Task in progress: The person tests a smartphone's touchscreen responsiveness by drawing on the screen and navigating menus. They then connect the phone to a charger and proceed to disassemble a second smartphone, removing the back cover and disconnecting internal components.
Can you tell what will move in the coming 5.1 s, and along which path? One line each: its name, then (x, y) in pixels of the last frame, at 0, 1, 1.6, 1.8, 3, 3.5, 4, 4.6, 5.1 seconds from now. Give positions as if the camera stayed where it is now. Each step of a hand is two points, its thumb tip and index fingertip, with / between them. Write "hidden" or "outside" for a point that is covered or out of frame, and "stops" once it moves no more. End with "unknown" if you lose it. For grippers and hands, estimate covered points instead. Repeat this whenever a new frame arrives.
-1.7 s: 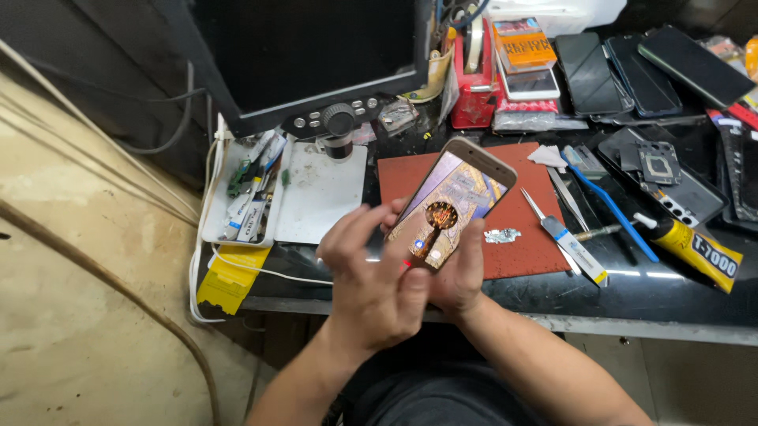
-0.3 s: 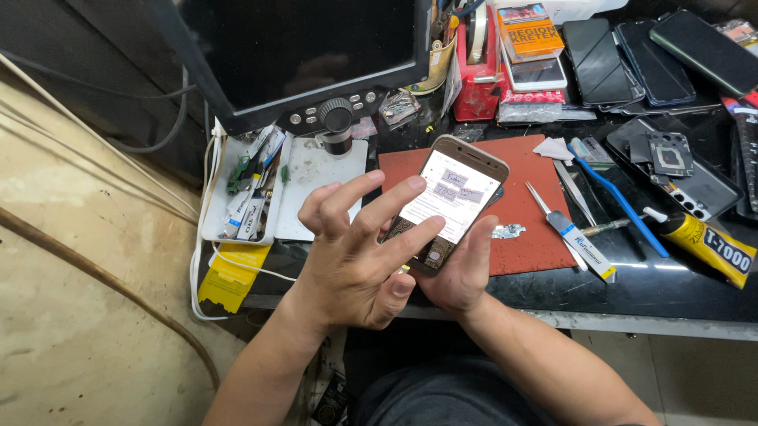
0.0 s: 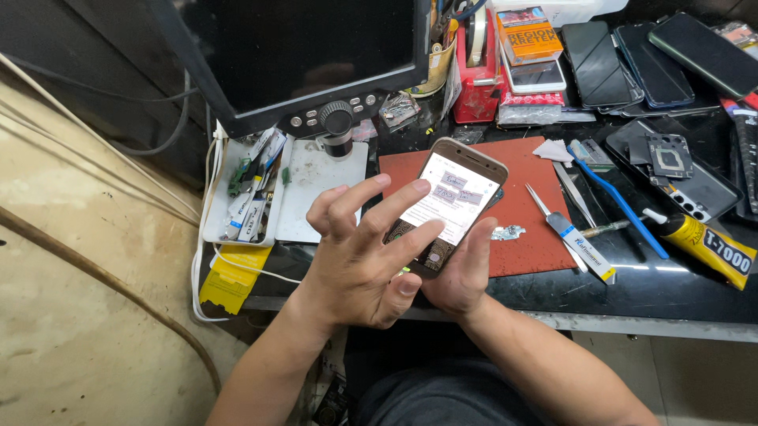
left hand: (415, 282)/(439, 227) (403, 300)/(404, 250) (406, 325)/(419, 269) (410, 332)/(432, 278) (411, 331)/(424, 273) (411, 324)/(430, 265) (418, 327)/(437, 267) (411, 332)/(432, 271) (413, 335)/(429, 279)
right hand: (495, 222)/(442, 171) (495, 220)/(419, 187) (501, 216)/(415, 193) (502, 217)/(411, 196) (500, 216)/(409, 198) (496, 215)/(410, 204) (499, 212)/(401, 203) stops

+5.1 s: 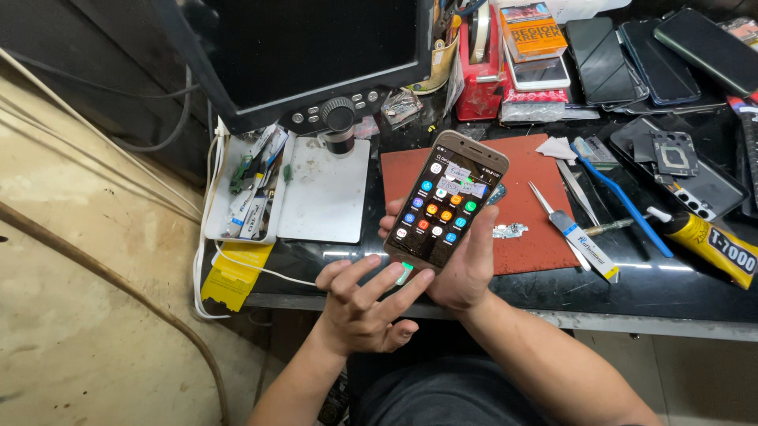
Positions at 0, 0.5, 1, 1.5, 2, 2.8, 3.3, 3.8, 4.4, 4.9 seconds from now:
gold smartphone: (447, 201) (448, 202) (413, 205) (361, 221) (292, 225) (239, 216) stops
opened smartphone with exposed battery: hidden hidden (451, 208) (451, 208) (451, 208) (451, 208) (451, 208) (461, 204) (461, 209) (485, 139)
small blue circuit board: (510, 230) (510, 230) (510, 230) (510, 230) (510, 230) (510, 230) (510, 230) (502, 237) (537, 209) (573, 180)
left hand: (413, 333)/(430, 277) (418, 314)/(413, 278) (407, 273)/(351, 209) (363, 286)/(301, 210) (305, 282)/(228, 217) (259, 250)/(187, 200) (298, 241)/(249, 206) (467, 239)/(446, 178) (465, 204)/(449, 185) (478, 150)/(461, 132)
right hand: (496, 214)/(405, 199) (497, 216)/(408, 197) (445, 209)/(382, 190) (377, 241)/(326, 227) (377, 257)/(350, 217) (486, 358)/(441, 279) (545, 305)/(533, 265) (518, 241)/(515, 221) (515, 244)/(514, 235) (597, 166)/(600, 167)

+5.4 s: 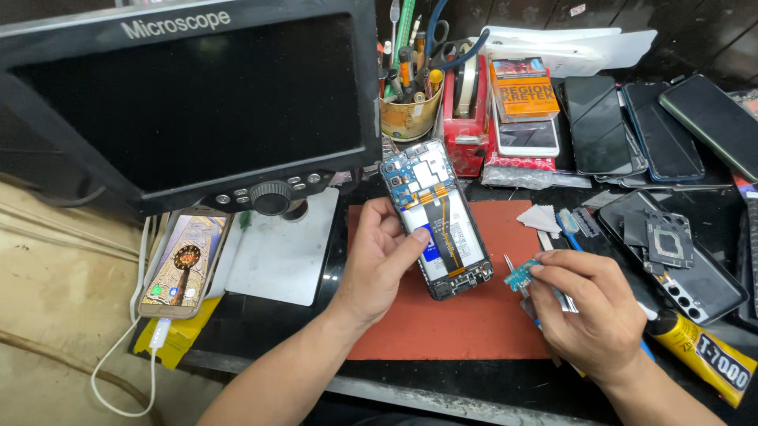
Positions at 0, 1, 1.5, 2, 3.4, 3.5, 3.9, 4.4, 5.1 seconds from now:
opened smartphone with exposed battery: (436, 219) (411, 225) (409, 253) (412, 247) (417, 247) (415, 247) (436, 299) (450, 317) (454, 318)
small blue circuit board: (522, 276) (456, 286) (456, 286) (456, 286) (590, 279) (579, 275) (512, 243) (434, 249) (430, 234)
dark phone back cover with inner plastic parts: (672, 257) (672, 257) (677, 249) (671, 245) (586, 270) (574, 265) (504, 235) (423, 243) (434, 238)
left hand: (424, 234)/(409, 209) (402, 224)/(394, 203) (405, 237)/(414, 219) (429, 284)/(395, 213) (449, 279)/(420, 209) (432, 281)/(404, 217) (434, 331)/(430, 269) (435, 320)/(429, 293) (429, 268)/(438, 221)
right hand: (534, 273)/(537, 271) (563, 261)/(559, 250) (674, 286)/(709, 227) (668, 288)/(709, 223) (606, 328)/(613, 230) (595, 321)/(600, 222) (531, 283)/(521, 188) (460, 274)/(424, 199) (464, 257)/(464, 255)

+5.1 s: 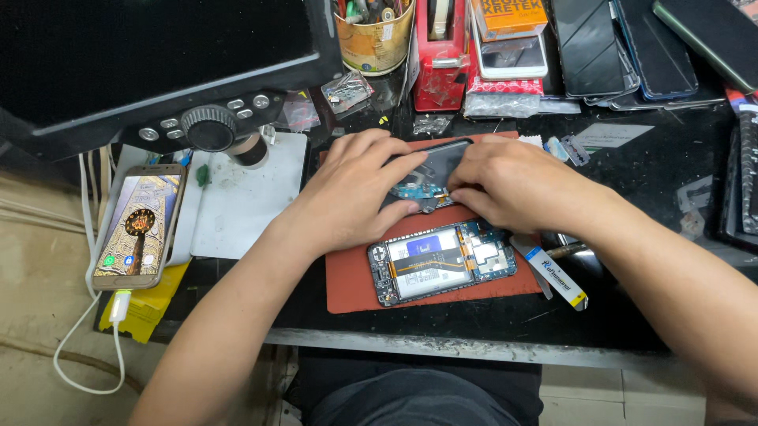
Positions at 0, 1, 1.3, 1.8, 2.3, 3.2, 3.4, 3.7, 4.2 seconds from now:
left hand: (418, 209)/(424, 157) (412, 222)/(418, 190) (417, 236)/(421, 216) (443, 226)/(445, 222) (435, 229)/(449, 223) (439, 239)/(455, 230) (440, 239)/(453, 230) (442, 243)/(451, 233) (445, 245)/(451, 235)
right hand: (454, 195)/(454, 194) (461, 212)/(469, 218) (466, 222)/(470, 223) (466, 227)/(475, 228) (475, 230)/(474, 232) (489, 230)/(476, 226) (495, 231)/(479, 226) (488, 235)/(472, 231) (491, 240)/(471, 229)

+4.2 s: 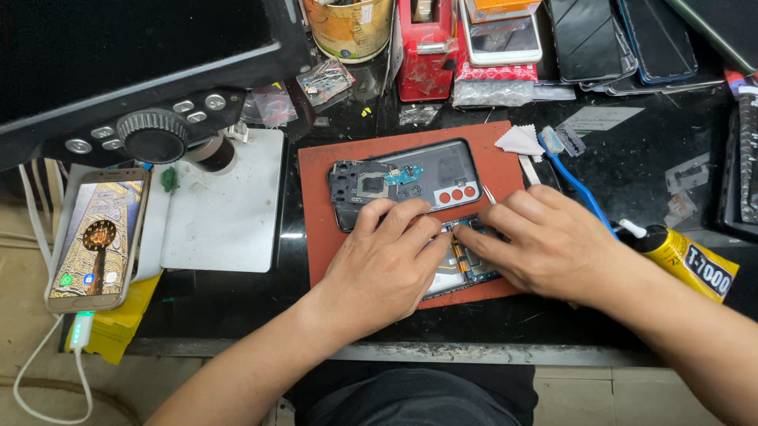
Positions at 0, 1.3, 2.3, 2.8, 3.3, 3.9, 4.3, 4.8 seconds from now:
left hand: (435, 251)/(440, 240) (440, 247)/(444, 234) (436, 251)/(446, 232) (437, 253)/(449, 234) (443, 251)/(454, 231) (438, 251)/(450, 232) (438, 250)/(447, 232) (436, 250)/(445, 236)
right hand: (483, 244)/(462, 232) (492, 239)/(460, 228) (480, 236)/(459, 227) (492, 234)/(468, 226) (490, 228)/(464, 226) (497, 225)/(465, 226) (486, 233)/(461, 227) (491, 225)/(465, 223)

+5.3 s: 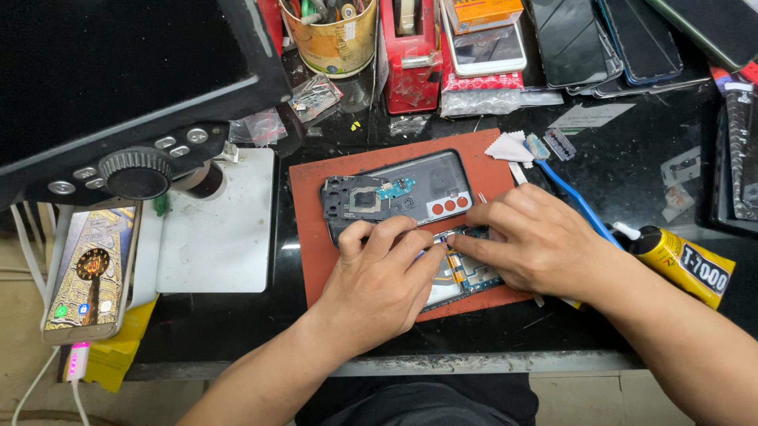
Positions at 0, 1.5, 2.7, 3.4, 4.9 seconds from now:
opened smartphone with exposed battery: (444, 270) (444, 270) (444, 270) (431, 276) (433, 256)
left hand: (430, 264)/(438, 248) (430, 265)/(438, 247) (429, 265)/(441, 245) (398, 335)/(380, 287) (384, 295)/(380, 258)
right hand: (474, 247)/(452, 239) (474, 246)/(452, 239) (473, 239)/(450, 239) (431, 230)/(428, 221) (429, 231)/(437, 227)

